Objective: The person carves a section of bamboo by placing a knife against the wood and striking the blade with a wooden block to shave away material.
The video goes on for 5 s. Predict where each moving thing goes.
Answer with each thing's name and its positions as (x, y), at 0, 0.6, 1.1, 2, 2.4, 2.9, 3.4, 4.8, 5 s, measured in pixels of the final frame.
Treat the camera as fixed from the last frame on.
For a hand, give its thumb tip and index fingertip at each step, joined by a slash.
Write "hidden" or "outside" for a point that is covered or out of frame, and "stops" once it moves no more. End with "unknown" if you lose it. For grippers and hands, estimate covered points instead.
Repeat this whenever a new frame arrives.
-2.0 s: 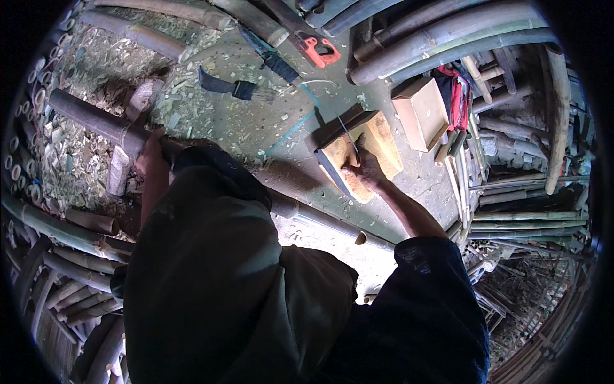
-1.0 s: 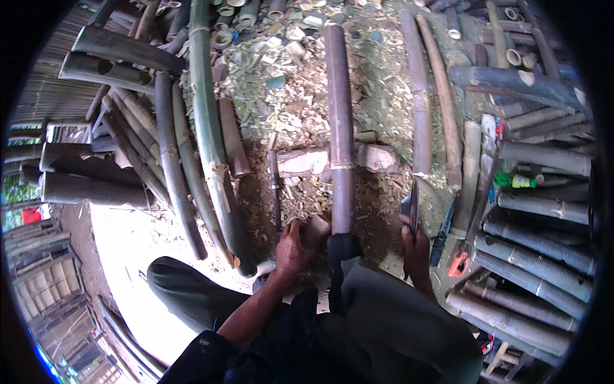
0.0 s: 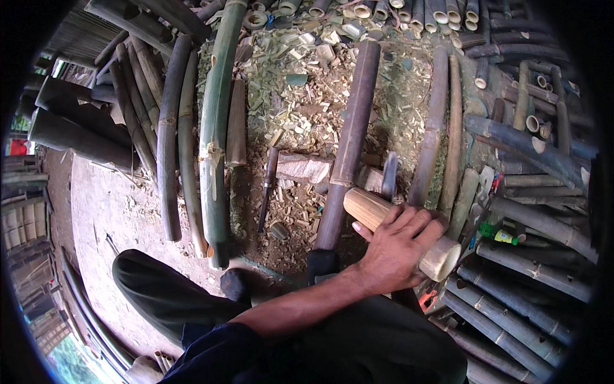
steel knife with dark handle: (390, 178) (385, 184) (379, 185) (363, 188) (319, 153) (327, 160) (325, 161) (337, 158) (311, 192)
short tan bamboo tube: (400, 233) (387, 215) (392, 188) (454, 188) stops
pale frayed bamboo club (mallet): (462, 206) (462, 206) (462, 206) (462, 206) (459, 216) (477, 239) (469, 207) (457, 190) (439, 207)
left hand: (418, 270)/(441, 226) (411, 249)/(425, 206) (411, 214)/(403, 166) (351, 210)/(351, 193) (307, 152)/(289, 146) (314, 159)/(294, 150) (309, 162)/(290, 147) (303, 149)/(300, 141) (286, 193)/(287, 176)
right hand: (377, 245)/(381, 234) (386, 237)/(388, 232) (417, 232)/(418, 230) (433, 239)/(445, 231) (441, 240)/(451, 240) (460, 263)/(452, 241) (451, 265)/(463, 221) (439, 231)/(440, 207) (423, 246)/(426, 226)

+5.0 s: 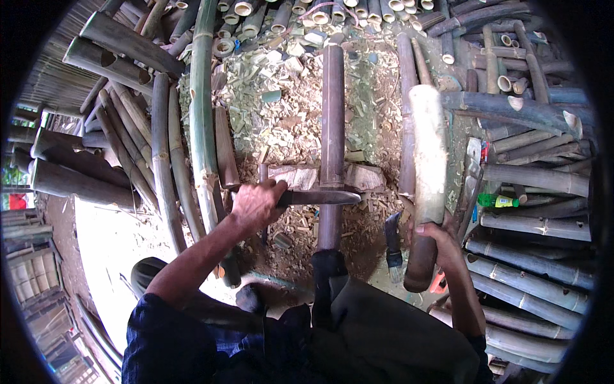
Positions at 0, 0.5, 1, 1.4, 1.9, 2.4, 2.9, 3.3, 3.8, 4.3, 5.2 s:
steel knife with dark handle: (305, 198) (303, 208) (306, 206) (296, 204) (303, 202) (300, 201) (303, 200) (297, 199) (302, 196) (312, 163) (311, 167)
pale frayed bamboo club (mallet): (429, 187) (416, 190) (365, 235) (371, 211) (364, 274) (352, 238) (367, 220) (372, 207) (331, 262) (440, 180) (378, 158)
left hand: (282, 203)/(280, 187) (278, 217)/(275, 203) (273, 204)/(275, 202) (271, 206)/(273, 199) (268, 206)/(271, 197) (268, 201)/(271, 193) (272, 197)/(274, 190) (270, 194)/(271, 188) (274, 206)/(274, 197) (301, 167)/(282, 165) (299, 172)/(273, 164)
right hand: (419, 226)/(420, 207) (410, 225)/(412, 206) (398, 222)/(384, 202) (398, 221)/(391, 194) (392, 238)/(380, 217) (388, 237)/(378, 218) (395, 230)/(385, 210) (402, 212)/(389, 187) (374, 290)/(375, 249) (430, 217)/(433, 199) (384, 183)/(393, 130)

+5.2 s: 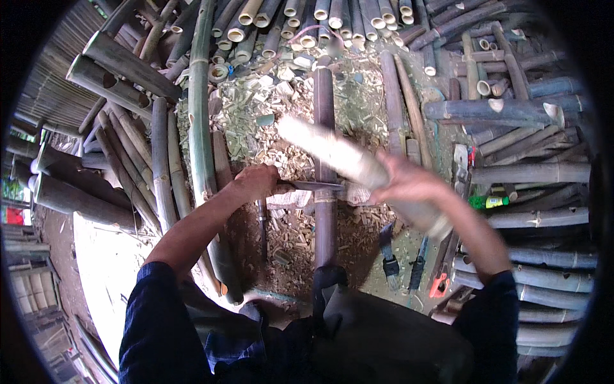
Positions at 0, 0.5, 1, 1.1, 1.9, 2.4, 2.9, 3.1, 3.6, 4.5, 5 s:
steel knife with dark handle: (303, 185) (307, 186) (305, 187) (300, 184) (306, 186) (301, 188) (308, 180) (336, 175) (292, 224) (287, 218) (286, 218)
pale frayed bamboo club (mallet): (365, 171) (371, 165) (349, 171) (365, 130) (430, 109) (397, 158) (404, 200) (421, 205) (391, 199) (358, 216) (327, 273)
left hand: (291, 190)/(266, 184) (297, 193)/(267, 189) (293, 192)/(269, 192) (292, 193)/(267, 193) (293, 193)/(269, 199) (282, 200)/(270, 197) (286, 183)/(277, 179) (298, 176)/(295, 168) (272, 236)/(265, 221) (260, 223)/(261, 217) (256, 224)/(258, 213)
right hand: (372, 193)/(377, 143) (379, 192)/(378, 154) (361, 204)/(363, 164) (383, 173)/(384, 127) (382, 167)/(407, 122) (394, 207)/(400, 165) (399, 230)/(401, 211) (412, 233)/(404, 224) (387, 233)/(391, 210) (381, 224)/(365, 207) (370, 249)/(353, 229)

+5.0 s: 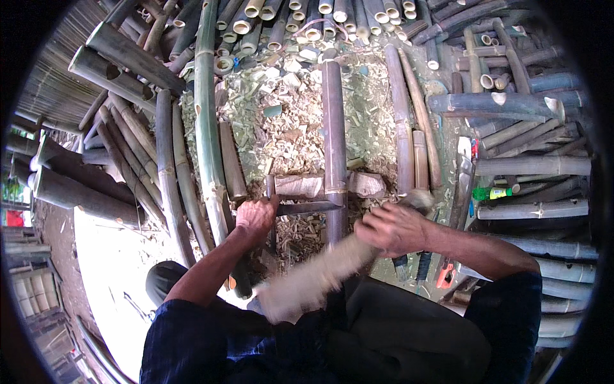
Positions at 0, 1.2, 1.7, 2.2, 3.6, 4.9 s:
steel knife with dark handle: (298, 208) (299, 202) (305, 230) (309, 220) (307, 215) (306, 211)
pale frayed bamboo club (mallet): (341, 262) (345, 292) (354, 288) (356, 280) (357, 255) (357, 270)
left hand: (267, 214)/(270, 203) (271, 207)/(272, 199) (287, 257)/(281, 244) (280, 235)/(279, 219) (275, 219)/(272, 214) (274, 212)/(273, 205)
right hand: (383, 238)/(367, 218) (374, 280)/(362, 265) (386, 276)/(377, 262) (391, 282)/(374, 255) (392, 229)/(375, 212) (392, 231)/(369, 219)

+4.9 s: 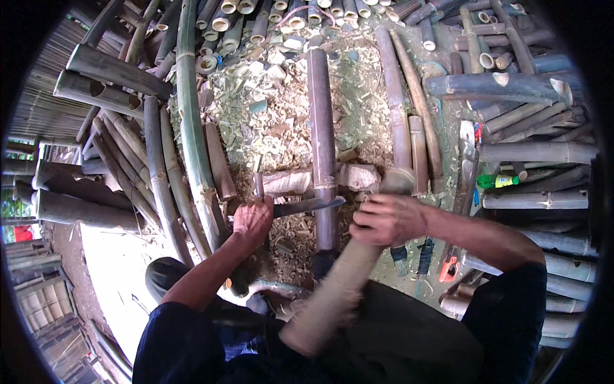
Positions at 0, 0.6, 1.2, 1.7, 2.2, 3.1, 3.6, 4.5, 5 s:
steel knife with dark handle: (296, 207) (299, 206) (308, 183) (299, 171) (298, 172) (297, 172) (297, 174) (299, 170) (300, 168)
pale frayed bamboo club (mallet): (348, 269) (349, 281) (459, 180) (413, 188) (366, 134) (439, 26) (443, 46) (429, 182) (409, 195)
left hand: (264, 211)/(263, 204) (280, 220)/(270, 208) (286, 198)/(280, 185) (283, 173)/(264, 175) (285, 178)/(262, 175) (286, 183)/(258, 185) (286, 183)/(261, 190) (275, 162)/(265, 157) (293, 171)/(268, 170)
right hand: (385, 227)/(359, 215) (379, 272)/(370, 255) (440, 225)/(450, 203) (406, 234)/(415, 200) (367, 187)/(387, 149) (398, 56)/(421, 23) (414, 82)/(427, 43) (421, 213)/(425, 190) (399, 228)/(407, 201)

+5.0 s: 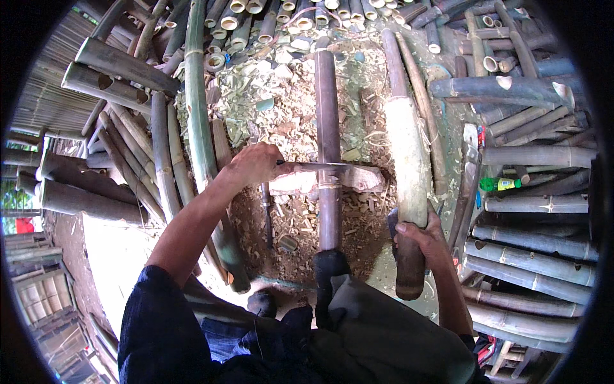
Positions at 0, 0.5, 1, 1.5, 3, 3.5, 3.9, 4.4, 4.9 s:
steel knife with dark handle: (305, 166) (306, 170) (309, 171) (310, 170) (314, 171) (322, 170) (315, 169) stops
pale frayed bamboo club (mallet): (412, 195) (426, 182) (386, 211) (393, 226) (502, 178) (475, 207) (486, 195) (445, 223) (379, 231)
left hand: (297, 169)/(273, 168) (297, 177)/(268, 172) (301, 177)/(272, 169) (302, 175)/(271, 173) (303, 173)/(275, 177) (301, 174)/(290, 175) (299, 174)/(279, 175) (304, 172)/(289, 174) (305, 174)/(283, 176)
right hand: (401, 227)/(410, 201) (411, 226)/(428, 191) (390, 239)/(409, 203) (393, 251)/(405, 212) (451, 232)/(467, 204) (415, 246)/(437, 217) (422, 246)/(436, 217) (409, 257)/(431, 235) (388, 259)/(404, 231)

